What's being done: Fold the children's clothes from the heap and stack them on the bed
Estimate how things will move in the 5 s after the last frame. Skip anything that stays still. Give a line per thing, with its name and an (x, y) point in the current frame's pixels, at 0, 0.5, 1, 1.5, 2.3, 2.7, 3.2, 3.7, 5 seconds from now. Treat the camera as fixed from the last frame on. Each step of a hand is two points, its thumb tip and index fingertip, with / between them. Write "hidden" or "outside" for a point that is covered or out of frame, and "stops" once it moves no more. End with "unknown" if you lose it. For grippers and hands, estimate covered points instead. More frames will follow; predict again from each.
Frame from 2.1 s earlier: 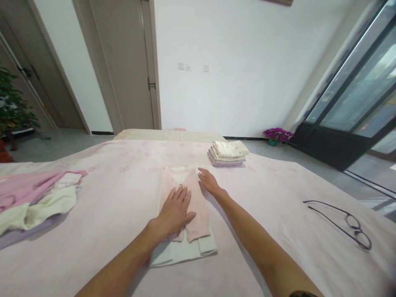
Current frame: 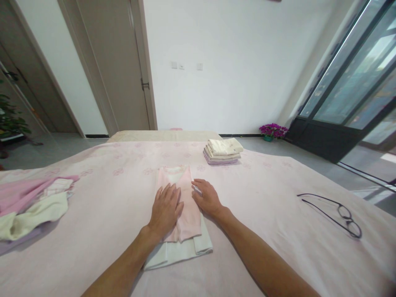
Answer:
white shirt with pale pink sleeves: (181, 214) (180, 213) (177, 213) (176, 214) (176, 214) (175, 215) (176, 218) (175, 205) (174, 204)
left hand: (181, 202)/(181, 191) (186, 210)/(186, 195) (152, 205)/(158, 199) (166, 233)/(176, 214) (146, 242)/(155, 232) (149, 235)/(159, 230) (148, 246)/(157, 239) (153, 209)/(147, 221) (151, 228)/(161, 205)
right hand: (195, 193)/(192, 183) (191, 199)/(187, 187) (191, 199)/(186, 187) (188, 214)/(177, 209) (202, 224)/(194, 221) (200, 227)/(190, 218) (203, 237)/(192, 231) (192, 202)/(192, 203) (203, 219)/(186, 206)

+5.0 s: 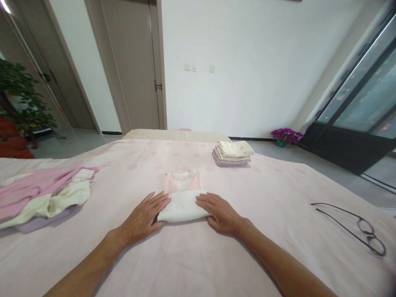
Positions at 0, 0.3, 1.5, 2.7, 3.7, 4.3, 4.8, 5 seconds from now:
white shirt with pale pink sleeves: (184, 200) (184, 201) (185, 199) (185, 190) (184, 189) (182, 203) (183, 203) (185, 203)
left hand: (162, 220)/(172, 200) (160, 213)/(169, 207) (165, 208)/(168, 205) (181, 195)/(182, 183) (170, 192)/(166, 191) (157, 197)/(162, 201) (192, 201)/(197, 196) (189, 192)/(188, 193)
right hand: (212, 217)/(196, 203) (211, 217)/(199, 207) (204, 201)/(200, 199) (197, 190)/(198, 179) (202, 194)/(204, 192) (212, 196)/(203, 191) (207, 198)/(207, 191) (206, 196)/(206, 190)

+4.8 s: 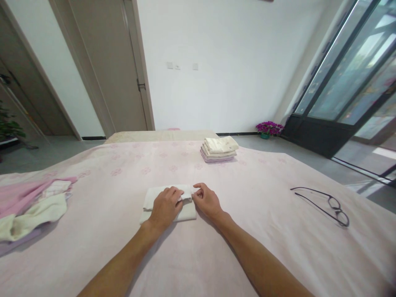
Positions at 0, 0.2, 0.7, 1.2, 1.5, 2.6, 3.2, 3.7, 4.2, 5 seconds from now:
white shirt with pale pink sleeves: (171, 204) (173, 204) (172, 204) (172, 204) (173, 204) (171, 205) (172, 205) (169, 204) (169, 203) (168, 188)
left hand: (180, 200)/(184, 195) (176, 192)/(176, 193) (172, 187)/(170, 194) (173, 188)/(171, 194) (173, 188)/(171, 194) (179, 197)/(181, 193) (170, 192)/(173, 195) (151, 197)/(148, 193) (153, 201)/(155, 192) (142, 196)/(147, 193)

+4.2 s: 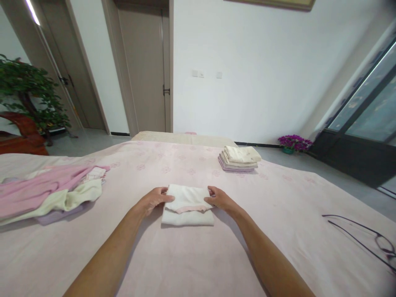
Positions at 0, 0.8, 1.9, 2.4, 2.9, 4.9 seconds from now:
white shirt with pale pink sleeves: (188, 205) (190, 190) (190, 204) (190, 205) (190, 192) (241, 151)
left hand: (176, 200)/(176, 192) (166, 194)/(171, 192) (177, 201)/(174, 195) (182, 200)/(184, 196) (179, 187)/(180, 182) (189, 197)/(188, 192)
right hand: (206, 199)/(206, 190) (217, 200)/(213, 196) (208, 201)/(210, 205) (208, 202)/(210, 193) (220, 187)/(209, 193) (256, 151)/(253, 148)

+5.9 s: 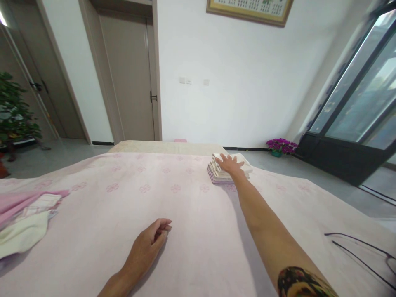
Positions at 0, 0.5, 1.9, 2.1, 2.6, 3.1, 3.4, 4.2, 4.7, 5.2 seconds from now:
pink shirt with cream sleeves and brown collar: (15, 210) (15, 210) outside outside (96, 283) (103, 272) outside (128, 282) outside outside
left hand: (166, 231)/(170, 224) (164, 232)/(170, 225) outside (1, 196)/outside (94, 264)/(96, 262) (74, 263)/(82, 260) (72, 237)/(91, 223) (101, 247)/(101, 247) (137, 282)/(140, 280) unknown
right hand: (216, 158)/(221, 156) (227, 161)/(225, 158) (204, 218)/(202, 208) (205, 218)/(202, 209) (207, 220)/(203, 215) outside/(156, 288) (202, 231)/(201, 233) (194, 237)/(193, 229) (175, 248)/(174, 242) (178, 255)/(176, 240)

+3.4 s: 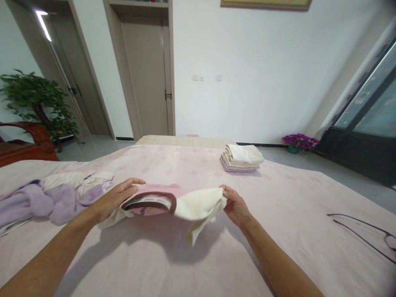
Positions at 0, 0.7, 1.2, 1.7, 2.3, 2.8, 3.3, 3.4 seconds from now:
pink shirt with cream sleeves and brown collar: (164, 205) (177, 212) (177, 215) (183, 199) (187, 207) (196, 196) (196, 212) (196, 216)
left hand: (140, 189)/(145, 185) (151, 202)/(149, 204) (182, 213)/(182, 215) unknown
right hand: (220, 194)/(219, 197) (212, 205)/(211, 201) (202, 202)/(200, 201) (205, 205)/(202, 198) (204, 196)/(202, 199) (239, 175)/(239, 180) unknown

